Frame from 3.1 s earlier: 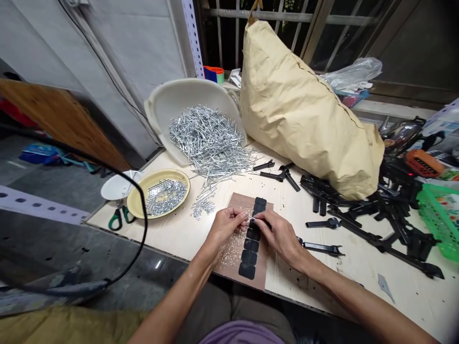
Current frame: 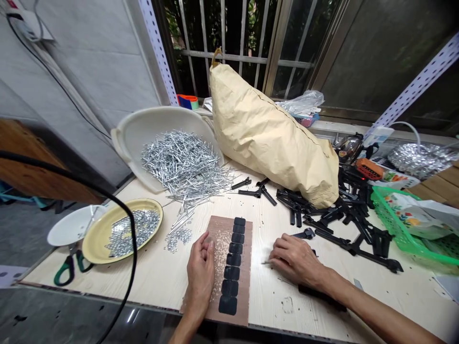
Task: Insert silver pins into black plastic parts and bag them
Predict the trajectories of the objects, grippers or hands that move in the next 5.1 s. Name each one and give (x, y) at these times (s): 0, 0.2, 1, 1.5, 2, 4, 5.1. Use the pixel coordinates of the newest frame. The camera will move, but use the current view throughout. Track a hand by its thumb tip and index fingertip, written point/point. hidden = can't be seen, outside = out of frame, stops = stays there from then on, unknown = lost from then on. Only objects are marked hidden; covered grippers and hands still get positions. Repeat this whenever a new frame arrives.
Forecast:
black plastic part with silver pin: (288, 260) (289, 244) stops
black plastic part with silver pin: (250, 193) (250, 193) (259, 202) (241, 225) (243, 228) (257, 269) (302, 280)
left hand: (213, 242)/(208, 233) (215, 243)/(211, 235) (193, 223)/(194, 224) (210, 219)/(209, 221) (214, 223)/(214, 224) (216, 231)/(212, 222) (215, 230)/(212, 223)
right hand: (273, 254)/(273, 256) (257, 204)/(257, 206) (251, 201)/(249, 201) (232, 223)/(226, 221) (231, 226)/(232, 228) (251, 243)/(250, 250) (260, 211)/(260, 212)

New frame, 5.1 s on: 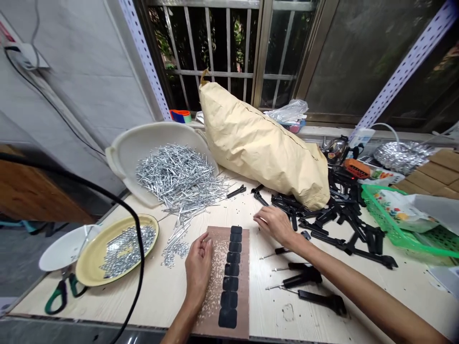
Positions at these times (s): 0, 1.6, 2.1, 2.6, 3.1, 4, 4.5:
black plastic part with silver pin: (236, 192) (254, 190) (245, 231) (231, 246) (223, 236) (237, 235) (239, 239)
left hand: (212, 241)/(208, 234) (206, 240)/(210, 233) (221, 230)/(223, 221) (209, 239)/(211, 236) (193, 242)/(198, 241) (199, 240)/(202, 243) (202, 240)/(202, 243)
right hand: (256, 219)/(256, 220) (246, 194)/(244, 193) (224, 223)/(230, 229) (203, 239)/(211, 244) (212, 236)/(208, 237) (213, 239)/(213, 238) (217, 239)/(219, 242)

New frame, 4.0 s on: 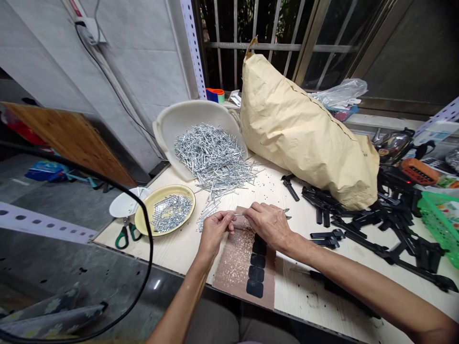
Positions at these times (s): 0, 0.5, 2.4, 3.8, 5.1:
black plastic part with silver pin: (271, 217) (272, 220) (294, 223) (293, 254) hidden
left hand: (235, 214)/(236, 217) (237, 214)/(236, 217) (245, 221)/(242, 213) stops
right hand: (247, 216)/(246, 215) (250, 217)/(251, 220) (278, 216)/(278, 217) (274, 248)/(272, 254) (329, 274)/(327, 267)

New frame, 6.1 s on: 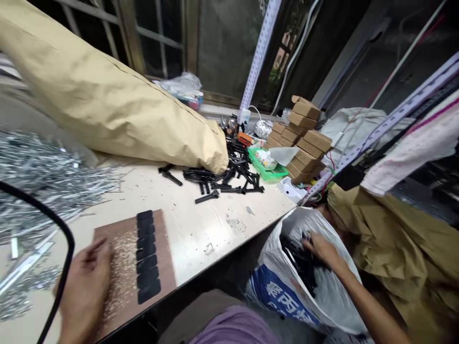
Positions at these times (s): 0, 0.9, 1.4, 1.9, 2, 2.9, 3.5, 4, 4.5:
bunch of black plastic parts: (207, 198) (188, 227) (124, 224) (102, 216) (98, 217) (133, 218) (130, 224) (102, 231) (20, 287)
black plastic part: hidden hidden hidden hidden hidden (191, 190) (183, 197) (147, 203) hidden
right hand: (308, 235)/(307, 230) (175, 214)/(171, 217) (167, 185)/(163, 181) (161, 172)/(154, 171) (157, 173)/(151, 172) (203, 174)/(198, 170) (186, 196)/(176, 193) (150, 210)/(148, 209) (85, 213)/(79, 218)

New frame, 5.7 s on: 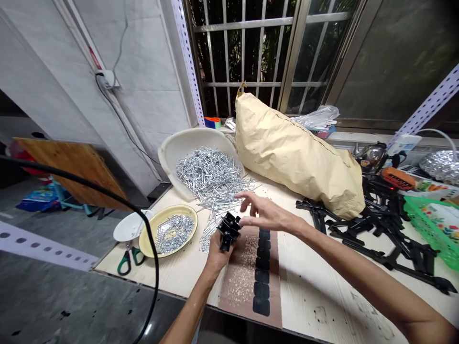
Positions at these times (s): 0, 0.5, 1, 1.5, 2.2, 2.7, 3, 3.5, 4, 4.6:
bunch of black plastic parts: (229, 231) (222, 229) (229, 224) (225, 226) (218, 230) (222, 223) (218, 220) (220, 223) (224, 224) (217, 221)
left hand: (240, 237)/(236, 233) (236, 233)/(230, 228) (238, 232)/(234, 225) (235, 232)/(231, 227) (234, 234)/(229, 233) (236, 230)/(230, 227) (232, 227)/(225, 224) (226, 233)/(222, 222) (226, 234)/(225, 221) (230, 229)/(223, 229)
right hand: (244, 214)/(238, 198) (246, 203)/(246, 205) (242, 196)/(245, 174) (241, 198)/(240, 201) (261, 208)/(248, 193) (232, 214)/(231, 209) (240, 203)/(241, 206) (250, 191)/(248, 192) (230, 205)/(231, 208) (240, 209)/(241, 213)

